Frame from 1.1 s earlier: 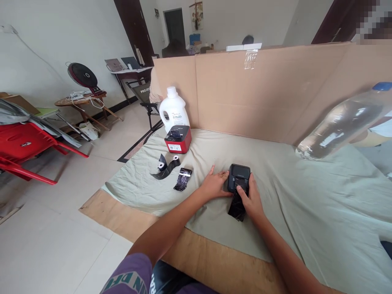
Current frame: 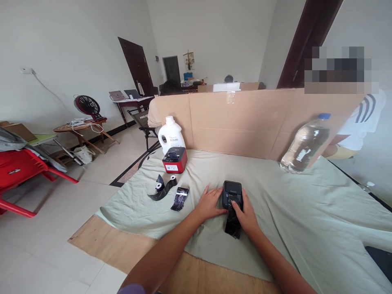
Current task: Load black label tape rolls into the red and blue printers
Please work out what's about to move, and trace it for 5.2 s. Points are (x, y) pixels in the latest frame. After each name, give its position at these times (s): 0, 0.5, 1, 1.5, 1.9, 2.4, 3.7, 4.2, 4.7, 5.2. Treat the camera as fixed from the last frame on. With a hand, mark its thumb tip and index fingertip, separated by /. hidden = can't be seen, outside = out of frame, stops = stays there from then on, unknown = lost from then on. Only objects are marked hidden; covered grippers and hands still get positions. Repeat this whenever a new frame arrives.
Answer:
left hand: (228, 213)/(225, 189) (228, 213)/(224, 190) (227, 213)/(224, 189) (226, 212)/(224, 186) (225, 211)/(226, 186) (227, 212)/(225, 185) (224, 204)/(219, 182) (221, 198)/(222, 186) (225, 202)/(224, 189) (213, 186)/(222, 189)

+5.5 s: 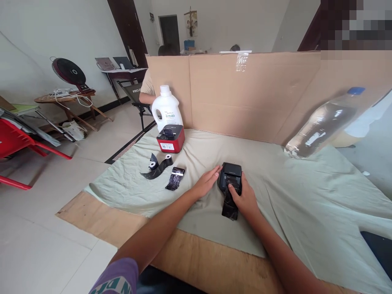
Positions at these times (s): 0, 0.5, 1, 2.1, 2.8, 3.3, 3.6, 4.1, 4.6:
black label tape roll: (230, 206) (230, 206) (230, 206) (234, 174) (233, 171) (216, 158) (218, 145) (223, 139) (223, 141)
left hand: (218, 172)/(221, 165) (220, 172)/(222, 164) (226, 165)/(225, 156) (232, 173)/(231, 170) (234, 167)/(230, 168) (218, 149)/(217, 156) (221, 142)/(222, 152) (228, 146)/(233, 135) (221, 138)/(221, 144)
right hand: (231, 184)/(241, 171) (234, 183)/(240, 171) (234, 184)/(240, 171) (233, 184)/(240, 172) (235, 182)/(241, 172) (223, 156)/(220, 158) (217, 152)/(217, 146) (231, 149)/(230, 137) (225, 148)/(225, 135)

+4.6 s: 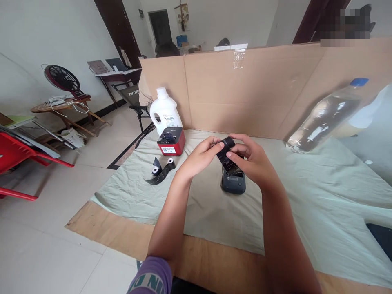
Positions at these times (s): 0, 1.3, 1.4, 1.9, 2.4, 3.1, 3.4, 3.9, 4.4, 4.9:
black label tape roll: (226, 148) (227, 148) (226, 148) (212, 144) (179, 152) (185, 162) stops
black label tape roll: (170, 164) (170, 164) (170, 164) (170, 164) (168, 165) (164, 167) (163, 155) (225, 167) (235, 169) (234, 173)
left hand: (224, 143)/(224, 148) (230, 153)/(233, 149) (232, 157)/(233, 148) (218, 147)/(215, 137) (185, 156)/(180, 156) (177, 158)/(174, 154) (169, 157)/(168, 152) (233, 181)/(227, 172) (233, 193)/(230, 195) (239, 200)/(235, 209)
right hand: (228, 153)/(227, 139) (227, 150)/(225, 141) (226, 150)/(224, 142) (219, 149)/(221, 158) (210, 154)/(211, 162) (210, 155)/(210, 161) (211, 155)/(210, 161) (229, 159)/(223, 155) (237, 164)/(231, 161) (239, 171)/(232, 167)

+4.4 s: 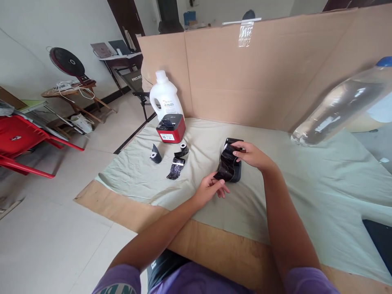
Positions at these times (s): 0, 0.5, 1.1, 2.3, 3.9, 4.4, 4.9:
dark blue label printer: (232, 162) (232, 162) (227, 165) (229, 165) (327, 163) (323, 163) (321, 161)
black label tape roll: (230, 157) (229, 162) (230, 164) (231, 177) (329, 170) stops
left hand: (225, 180)/(223, 182) (232, 188)/(227, 195) (231, 186)/(226, 193) (220, 171)/(218, 181) (319, 155)/(313, 160) (222, 132)/(222, 132) (193, 181)/(198, 182)
right hand: (233, 152)/(227, 149) (236, 160)/(229, 156) (233, 159)/(232, 156) (231, 162)/(233, 155) (354, 161)/(329, 157) (356, 154)/(365, 150) (305, 155)/(316, 150)

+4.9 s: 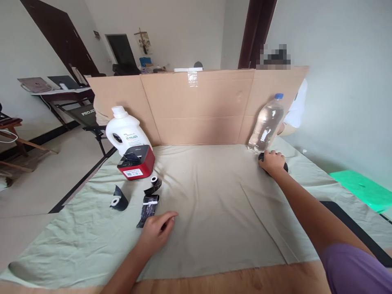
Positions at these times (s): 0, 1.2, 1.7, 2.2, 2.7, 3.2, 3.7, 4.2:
red and black label printer: (137, 163) (122, 160) (196, 164) (205, 174) stops
right hand: (261, 161)/(267, 155) (110, 176)/(126, 146) (190, 182)/(210, 151) (201, 190)/(219, 163) (202, 191)/(220, 166) stops

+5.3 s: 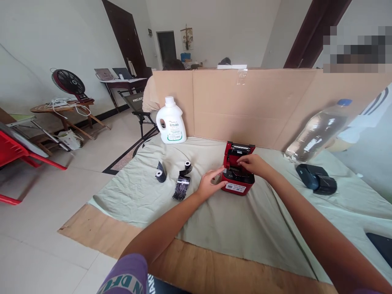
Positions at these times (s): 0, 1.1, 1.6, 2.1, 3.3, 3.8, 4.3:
black label tape roll: (187, 167) (187, 167) (187, 167) (187, 167) (217, 163) (236, 158) (242, 152)
black label tape roll: (238, 171) (173, 154) (169, 164) stops
right hand: (240, 164)/(237, 164) (174, 156)/(172, 150) (173, 167)/(168, 162) (186, 156)/(182, 150) (224, 156)/(220, 151) (242, 154)/(237, 145) (246, 148)/(244, 142)

